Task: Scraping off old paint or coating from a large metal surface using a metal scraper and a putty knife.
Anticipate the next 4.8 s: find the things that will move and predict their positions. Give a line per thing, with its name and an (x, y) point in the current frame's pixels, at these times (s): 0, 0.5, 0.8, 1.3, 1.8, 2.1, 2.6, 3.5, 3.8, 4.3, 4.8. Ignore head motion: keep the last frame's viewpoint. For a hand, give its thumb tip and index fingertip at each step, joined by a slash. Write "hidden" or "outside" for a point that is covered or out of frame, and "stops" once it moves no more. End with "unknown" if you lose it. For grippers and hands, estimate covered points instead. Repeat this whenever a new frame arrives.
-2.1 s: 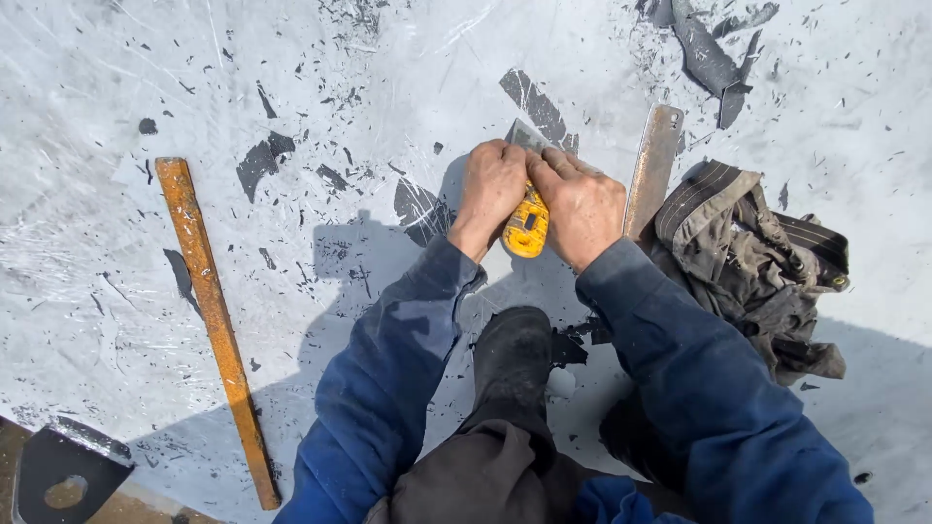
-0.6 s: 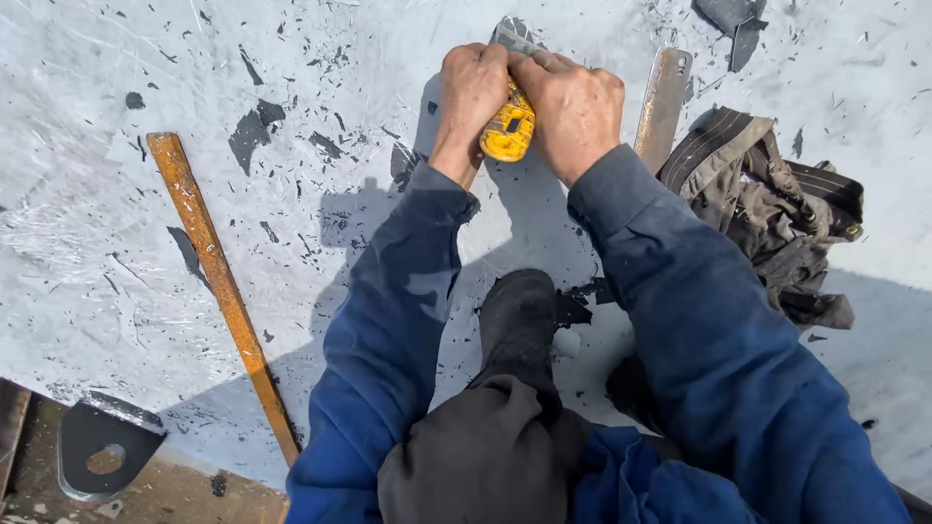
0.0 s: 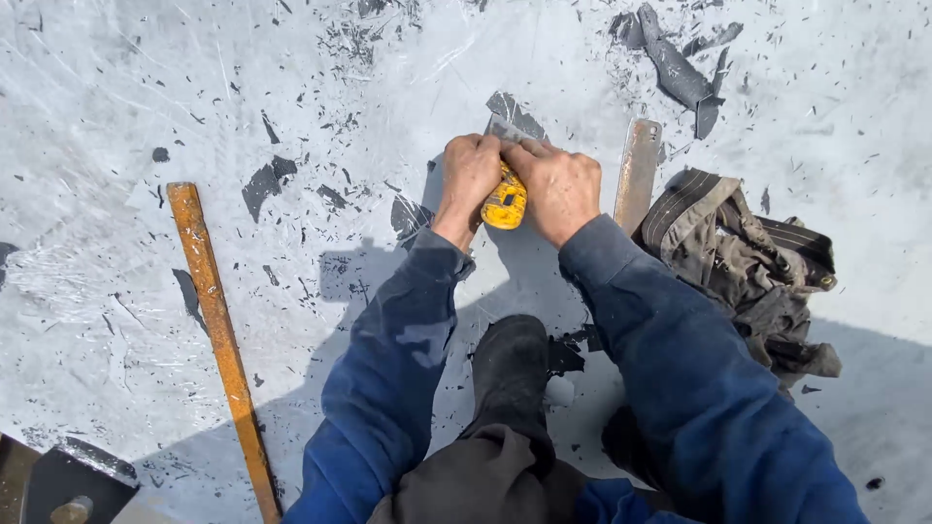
yellow-handled putty knife: (505, 182) (502, 169) (488, 163) (471, 150) (459, 169) (460, 134) (452, 116) (599, 15) (563, 32) (545, 63) (540, 49)
left hand: (488, 132)/(493, 134) (485, 113)/(489, 117) (481, 115)/(484, 137) (470, 106)/(471, 108) (468, 115)/(467, 119) (471, 73)/(468, 77) (468, 68)/(470, 79) (417, 172)/(410, 165) (430, 182)/(411, 168) (428, 209)/(408, 194) (436, 217)/(418, 199)
right hand: (514, 148)/(507, 121) (513, 132)/(506, 99) (504, 140)/(499, 109) (497, 140)/(490, 97) (493, 146)/(487, 111) (494, 126)/(490, 85) (487, 119)/(485, 78) (571, 55)/(589, 11) (563, 50)/(559, 28) (547, 78)/(560, 57) (546, 54)/(551, 46)

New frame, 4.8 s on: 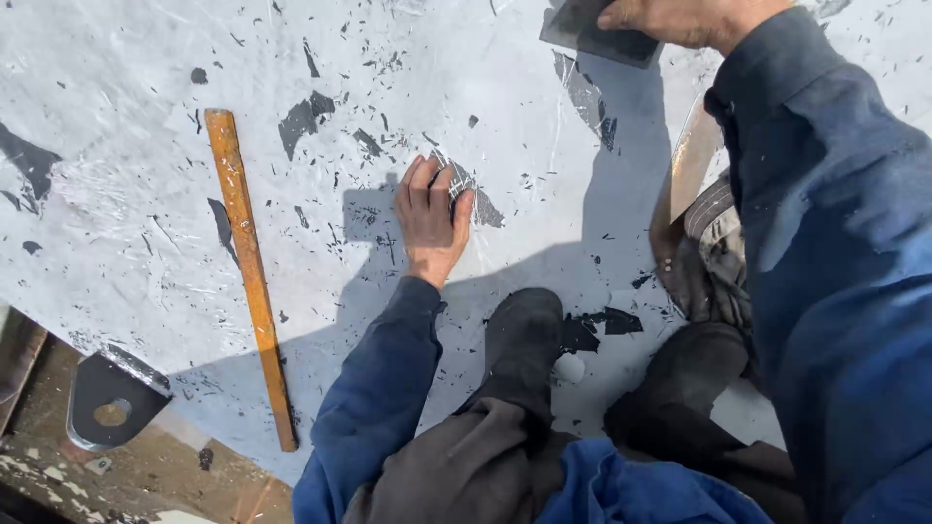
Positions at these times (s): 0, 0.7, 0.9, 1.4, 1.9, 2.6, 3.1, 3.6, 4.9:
yellow-handled putty knife: (604, 22) outside (566, 64) (592, 83) (577, 91) (581, 103) (574, 109) (575, 158) (473, 26)
left hand: (467, 193)/(451, 172) (467, 180)/(449, 157) (465, 183)/(447, 162) (469, 206)/(451, 181) (468, 191)/(450, 169) (469, 202)/(450, 180) (469, 191)/(451, 171) (490, 210)/(455, 172) (519, 49)/(488, 27)
right hand: (610, 30)/(616, 19) (615, 2)/outside (566, 104)/(570, 52) (584, 86)/(587, 70) (572, 116)/(578, 69) (578, 111)/(591, 66) (568, 125)/(578, 75) (557, 203)/(570, 170) (812, 471)/(852, 457)

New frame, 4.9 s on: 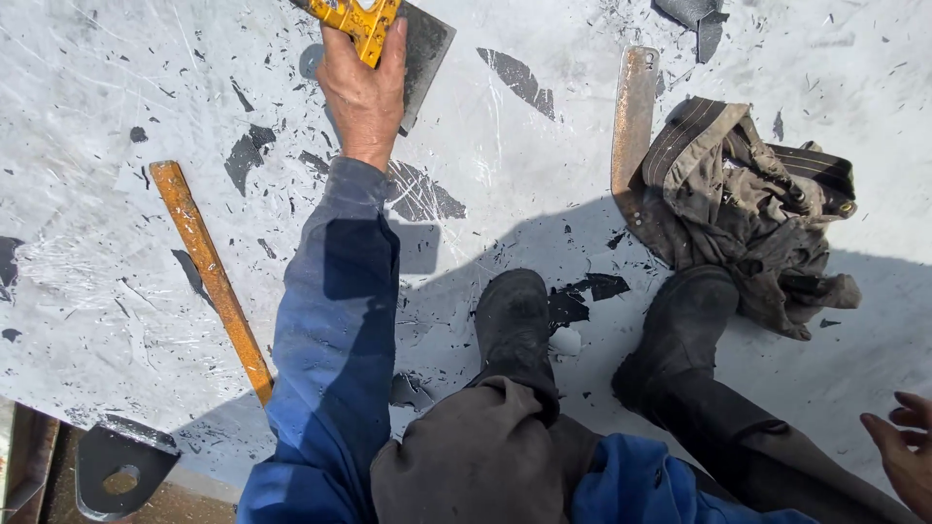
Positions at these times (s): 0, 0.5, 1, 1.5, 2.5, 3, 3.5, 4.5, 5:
yellow-handled putty knife: (373, 29) (407, 39) (393, 59) (386, 65) (374, 47) (373, 40) (447, 59) (548, 181) (579, 210)
left hand: (423, 40)/(389, 27) (423, 40)/(395, 36) (407, 46)/(385, 42) (436, 68)/(412, 72) (425, 44)/(408, 60) (434, 48)/(419, 56) (458, 60)/(442, 64) (535, 192)/(548, 153) (554, 213)/(563, 169)
right hand: (839, 400)/(877, 377) (852, 390)/(881, 372) (839, 383)/(862, 365) (846, 374)/(872, 353) (831, 375)/(850, 347) (846, 362)/(869, 334) (839, 372)/(859, 341) (779, 364)/(807, 322) (554, 238)/(591, 176)

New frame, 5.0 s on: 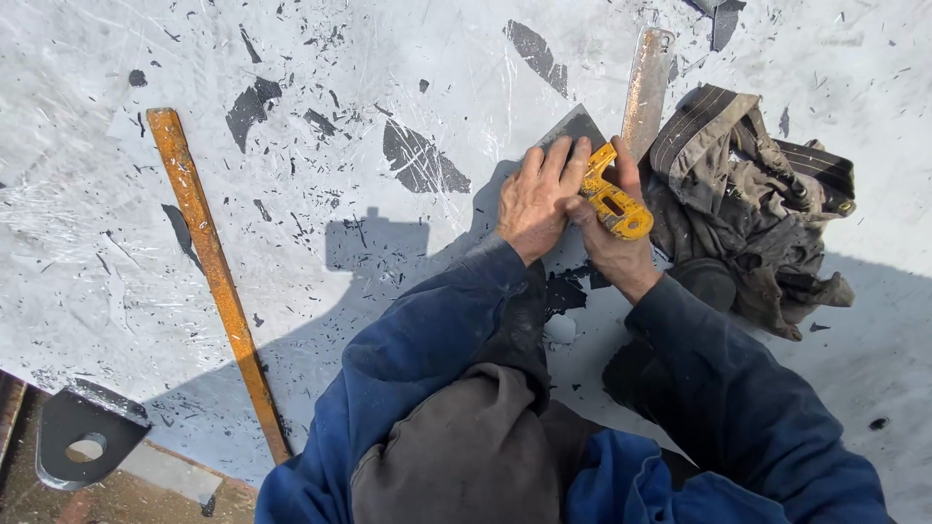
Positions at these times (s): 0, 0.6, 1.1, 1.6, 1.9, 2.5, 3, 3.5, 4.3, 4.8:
yellow-handled putty knife: (597, 182) (613, 171) (617, 162) (620, 155) (622, 155) (615, 175) (614, 157) (604, 110) (573, 165) (551, 163)
left hand: (569, 186)/(583, 137) (574, 175)/(585, 130) (577, 167)/(586, 123) (576, 163)/(584, 122) (579, 161)/(587, 121) (577, 173)/(588, 134) (566, 163)/(578, 122) (560, 141)/(565, 100) (578, 261)/(569, 227) (587, 279)/(577, 250)
right hand: (571, 206)/(611, 148) (597, 161)/(618, 130) (599, 145)/(621, 112) (598, 152)/(621, 121) (598, 146)/(618, 119) (606, 153)/(630, 126) (586, 145)/(606, 122) (581, 163)/(603, 139) (567, 140)/(560, 107) (560, 166)/(548, 129)

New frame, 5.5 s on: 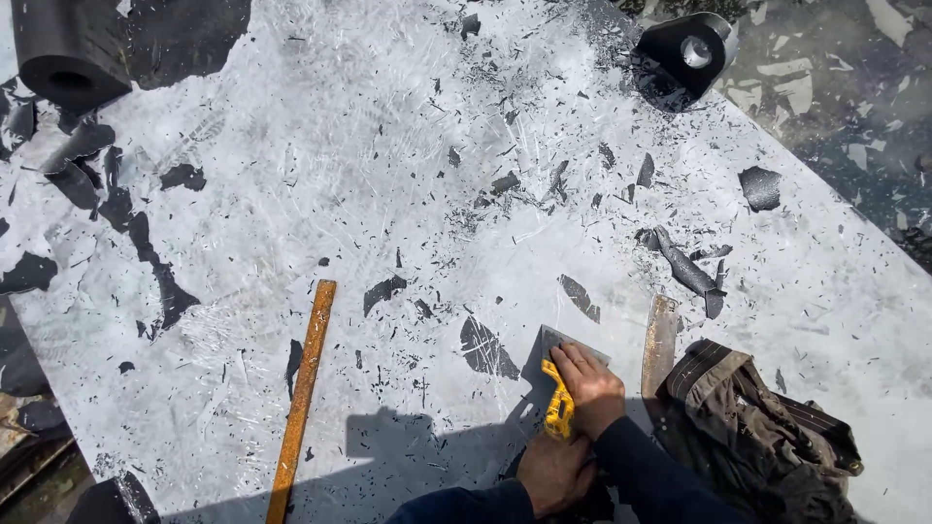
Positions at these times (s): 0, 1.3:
yellow-handled putty knife: (558, 384) (602, 300)
left hand: (599, 451)/(592, 420) (518, 391)/(506, 356)
right hand: (570, 347)/(562, 318) (610, 324)/(602, 304)

